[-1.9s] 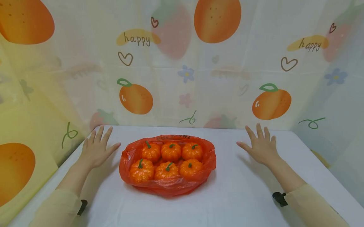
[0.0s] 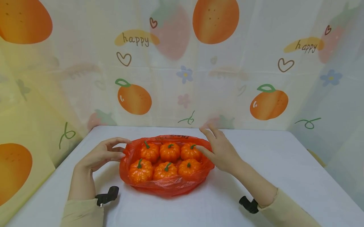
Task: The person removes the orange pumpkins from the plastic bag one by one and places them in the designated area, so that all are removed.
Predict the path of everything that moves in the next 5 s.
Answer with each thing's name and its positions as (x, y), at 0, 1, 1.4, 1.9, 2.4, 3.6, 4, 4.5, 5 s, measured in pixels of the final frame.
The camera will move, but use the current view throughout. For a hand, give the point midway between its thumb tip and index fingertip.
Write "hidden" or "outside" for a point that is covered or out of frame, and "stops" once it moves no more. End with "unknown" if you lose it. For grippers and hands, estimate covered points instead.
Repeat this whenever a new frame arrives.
small orange pumpkin: (141, 171) (141, 171) (141, 171) (141, 171) (141, 171) (140, 171) (140, 170) (140, 167) (146, 159)
right hand: (193, 138) (152, 149) (142, 157) (135, 162) (133, 165) (135, 170) (134, 170) (135, 165) (141, 158)

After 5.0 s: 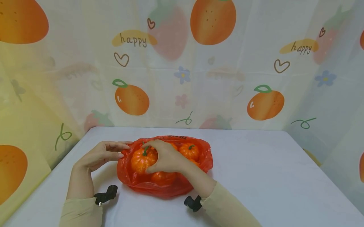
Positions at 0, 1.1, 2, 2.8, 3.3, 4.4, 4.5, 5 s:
small orange pumpkin: (144, 160) (170, 147) (196, 135) (218, 134) (225, 137) (231, 144) stops
right hand: (139, 159) (165, 145) (190, 134) (212, 132) (220, 135) (226, 141) stops

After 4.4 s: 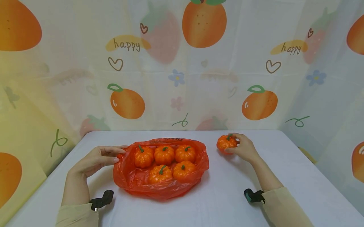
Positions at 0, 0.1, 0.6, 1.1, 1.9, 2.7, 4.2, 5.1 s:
right hand: (222, 141) (222, 142) (223, 144) (223, 144) (223, 143) (226, 134) (196, 132) (168, 148)

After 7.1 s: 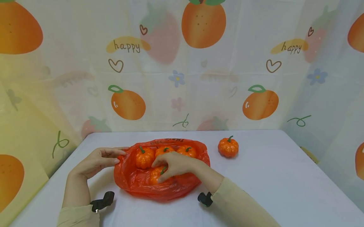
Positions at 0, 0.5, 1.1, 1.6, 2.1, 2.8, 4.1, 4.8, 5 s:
small orange pumpkin: (161, 176) (161, 176) (160, 176) (159, 176) (160, 174) (163, 162) (182, 141) (198, 137) (202, 136)
right hand: (150, 174) (151, 177) (151, 175) (151, 172) (150, 169) (154, 154) (176, 133) (193, 129) (197, 128)

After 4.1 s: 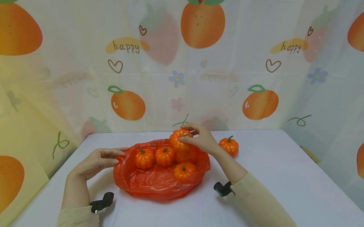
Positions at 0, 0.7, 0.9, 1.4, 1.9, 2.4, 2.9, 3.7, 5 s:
small orange pumpkin: (181, 141) (198, 137) (202, 136) (212, 130) (223, 127) (233, 128) (242, 131) (250, 139) (251, 147)
right hand: (175, 133) (192, 129) (197, 128) (208, 123) (219, 119) (230, 119) (239, 123) (247, 131) (247, 139)

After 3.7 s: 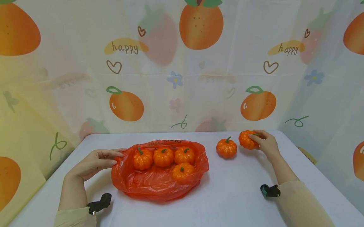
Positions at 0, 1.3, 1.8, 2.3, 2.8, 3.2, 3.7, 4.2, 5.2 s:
small orange pumpkin: (249, 140) (249, 148) stops
right hand: (245, 132) (246, 140) (246, 140) (245, 140) (246, 137) (251, 129) (248, 119) (227, 115) (188, 131)

